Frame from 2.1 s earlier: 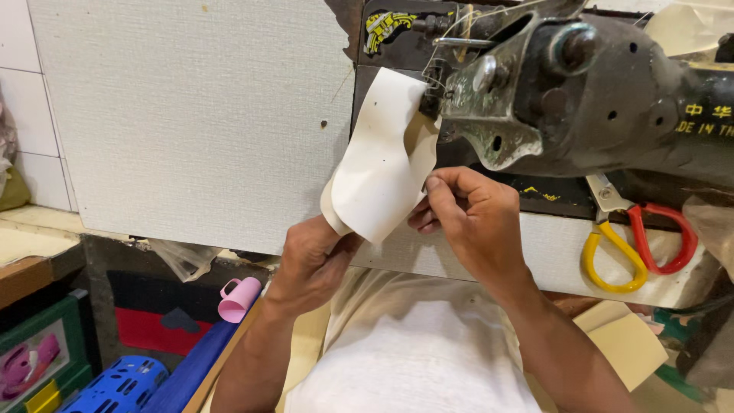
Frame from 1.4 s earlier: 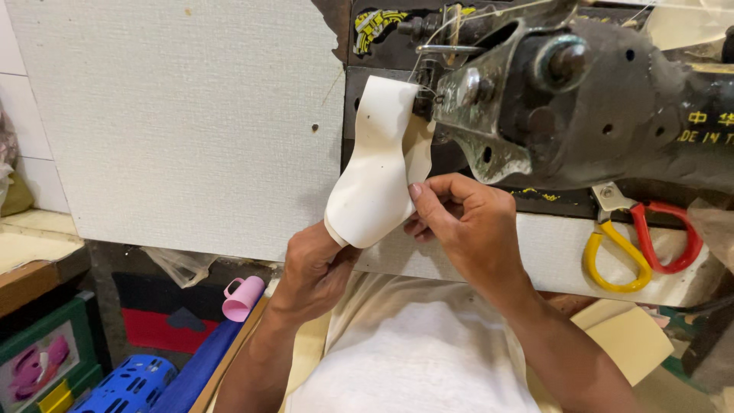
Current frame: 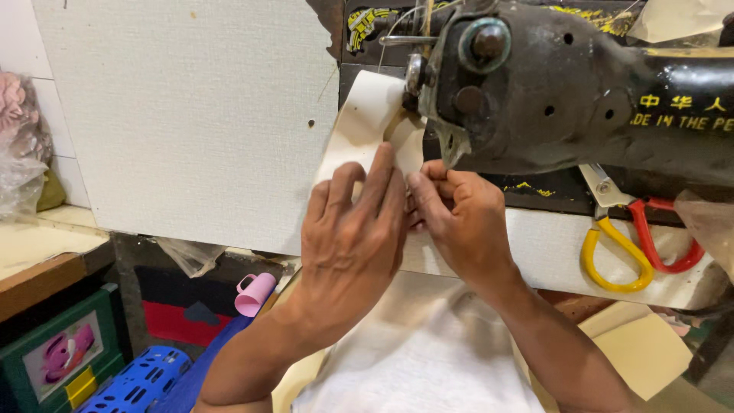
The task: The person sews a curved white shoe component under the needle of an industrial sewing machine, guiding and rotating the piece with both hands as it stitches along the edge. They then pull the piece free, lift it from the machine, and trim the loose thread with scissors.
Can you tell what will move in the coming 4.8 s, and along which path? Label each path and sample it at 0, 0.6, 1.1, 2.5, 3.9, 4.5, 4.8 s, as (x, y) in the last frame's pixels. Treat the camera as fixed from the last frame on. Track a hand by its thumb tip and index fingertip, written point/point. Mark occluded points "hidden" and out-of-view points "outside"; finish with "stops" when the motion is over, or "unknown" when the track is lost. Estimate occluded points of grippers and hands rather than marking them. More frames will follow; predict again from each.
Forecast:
curved white shoe component: (365, 132) (362, 122) (358, 119) (350, 121) (338, 118) (342, 123) (336, 116)
left hand: (402, 213)/(395, 170) (404, 190)/(394, 173) (413, 182)/(399, 176) (392, 164)/(391, 154) (404, 162)/(403, 120) (391, 165)/(400, 120) (392, 167)/(396, 136)
right hand: (414, 178)/(408, 185) (420, 172)/(408, 185) (418, 166)/(409, 178) (433, 157)/(439, 142) (578, 74)/(536, 57) (448, 163)/(439, 141) (456, 157)/(430, 129)

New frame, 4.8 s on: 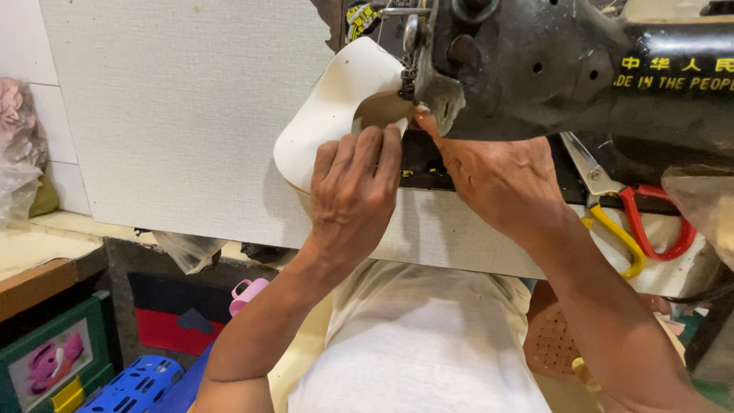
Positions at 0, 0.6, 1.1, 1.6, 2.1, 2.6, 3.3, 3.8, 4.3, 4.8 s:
curved white shoe component: (331, 106) (329, 108) (328, 97) (326, 99) (326, 101) (325, 98) (322, 98) (364, 131) (370, 152) (374, 157)
left hand: (387, 155)/(390, 123) (376, 157)/(375, 135) (366, 153)/(365, 138) (374, 155)/(373, 146) (370, 165)/(363, 150) (366, 174)/(361, 134) (372, 166)/(365, 139) (401, 202)/(407, 181) (342, 169)/(338, 138) (345, 200)/(349, 184)
right hand: (450, 145)/(424, 119) (453, 143)/(427, 112) (442, 131)/(415, 109) (447, 141)/(419, 114) (393, 156)/(381, 131) (399, 154)/(387, 131) (418, 155)/(413, 137) (421, 180)/(422, 166) (414, 200)/(411, 172) (409, 236)/(427, 169)

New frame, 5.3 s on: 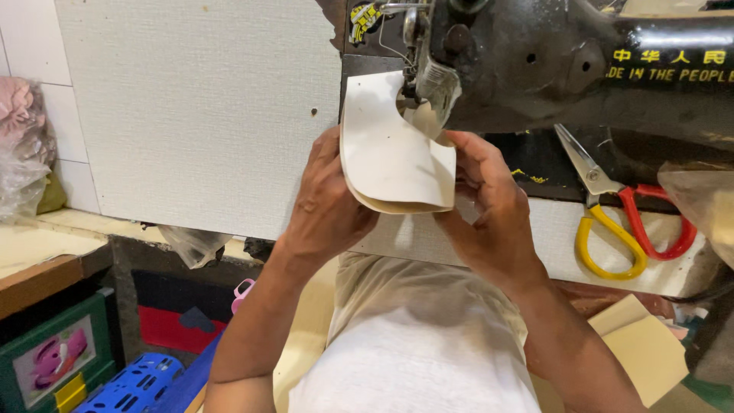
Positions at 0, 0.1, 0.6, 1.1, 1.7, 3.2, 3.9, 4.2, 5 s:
curved white shoe component: (390, 149) (390, 147) (387, 140) (388, 139) (390, 136) (389, 181) (386, 186) (397, 185) (398, 176)
left hand: (388, 188)/(392, 156) (384, 184)/(397, 151) (394, 182)/(400, 165) (390, 182)/(399, 170) (397, 179)/(406, 157) (430, 194)/(429, 152) (426, 201)/(420, 166) (425, 199)/(422, 167) (421, 184)/(411, 126)
right hand: (430, 202)/(448, 135) (427, 202)/(445, 135) (411, 196)/(463, 159) (423, 186)/(455, 148) (431, 176)/(459, 145) (457, 221)/(458, 180) (460, 223)/(460, 185) (467, 209)/(462, 182) (460, 198)/(455, 188)

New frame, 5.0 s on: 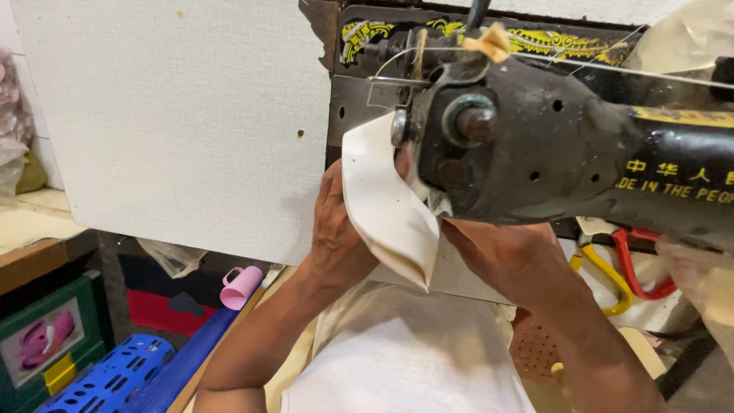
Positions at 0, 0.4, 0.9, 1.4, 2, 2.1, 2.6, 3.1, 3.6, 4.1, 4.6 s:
curved white shoe component: (385, 202) (378, 193) (362, 178) (356, 172) (354, 163) (358, 165) (370, 166) (369, 160) (365, 163) (364, 171) (375, 175)
left hand: (410, 210)/(402, 153) (405, 192)/(383, 150) (377, 160)/(377, 125) (379, 179)/(395, 138) (374, 177)/(390, 133) (378, 175)/(381, 129) (372, 179)/(387, 143) (370, 162)/(386, 140) (371, 169)/(392, 136) (376, 189)/(402, 153) (376, 214)/(394, 184)
right hand: (449, 228)/(444, 218) (439, 222)/(436, 200) (435, 200)/(435, 158) (433, 191)/(428, 145) (396, 210)/(395, 188) (398, 213)/(392, 195) (404, 218)/(399, 200) (397, 212)/(394, 194) (401, 218)/(402, 202) (405, 239)/(398, 203) (415, 245)/(405, 210)

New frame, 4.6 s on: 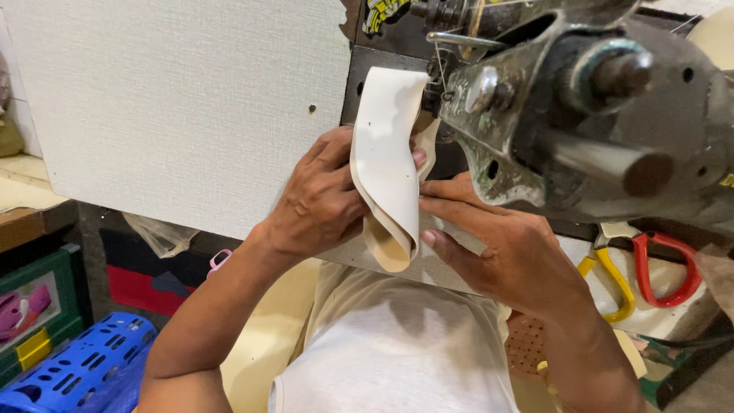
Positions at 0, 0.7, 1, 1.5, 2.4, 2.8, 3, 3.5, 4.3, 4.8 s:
curved white shoe component: (388, 161) (400, 166) (396, 174) (390, 173) (390, 167) (394, 165) (398, 165) (400, 166) (390, 156) (392, 154)
left hand: (384, 202)/(408, 171) (384, 207)/(412, 185) (387, 213)/(414, 178) (391, 211)/(404, 172) (389, 207)/(404, 166) (401, 213)/(411, 170) (405, 210)/(418, 168) (407, 210)/(422, 175) (408, 205)/(426, 171) (407, 195)/(429, 162)
right hand: (426, 237)/(418, 200) (441, 251)/(424, 208) (446, 251)/(431, 217) (439, 241)/(419, 206) (429, 236)/(420, 196) (433, 230)/(425, 192) (437, 228)/(431, 188) (443, 227)/(432, 189) (434, 233)/(435, 180) (435, 230)/(437, 184)

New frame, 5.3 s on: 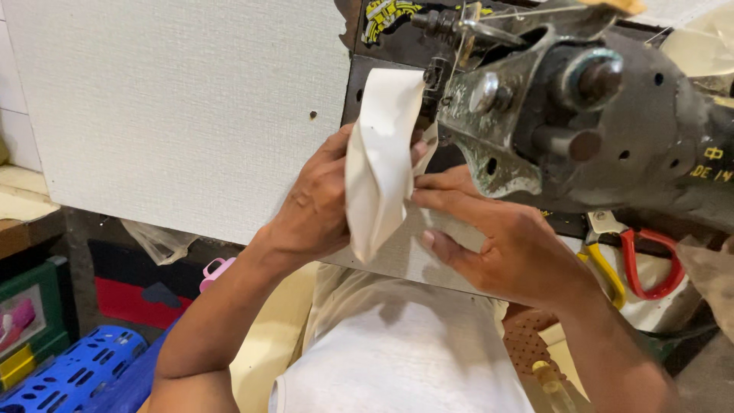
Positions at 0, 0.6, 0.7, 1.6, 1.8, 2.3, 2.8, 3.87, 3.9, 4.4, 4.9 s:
curved white shoe component: (383, 161) (387, 158) (398, 157) (394, 164) (396, 167) (399, 170) (395, 164) (394, 143) (393, 142) (391, 139) (391, 136)
left hand: (396, 204)/(419, 164) (394, 216)/(403, 176) (400, 205)/(403, 161) (408, 205)/(425, 152) (410, 206)/(430, 155) (418, 220)/(428, 163) (409, 204)/(426, 151) (385, 169)/(423, 131) (384, 169)/(422, 131) (393, 181)/(422, 138) (386, 176)/(422, 137)
right hand: (426, 247)/(413, 201) (426, 215)/(422, 186) (426, 221)/(425, 191) (436, 227)/(434, 186) (434, 223)/(433, 187) (441, 230)/(440, 189) (433, 236)/(431, 189) (427, 240)/(425, 176) (426, 239)/(424, 174) (428, 225)/(417, 175) (424, 238)/(412, 195)

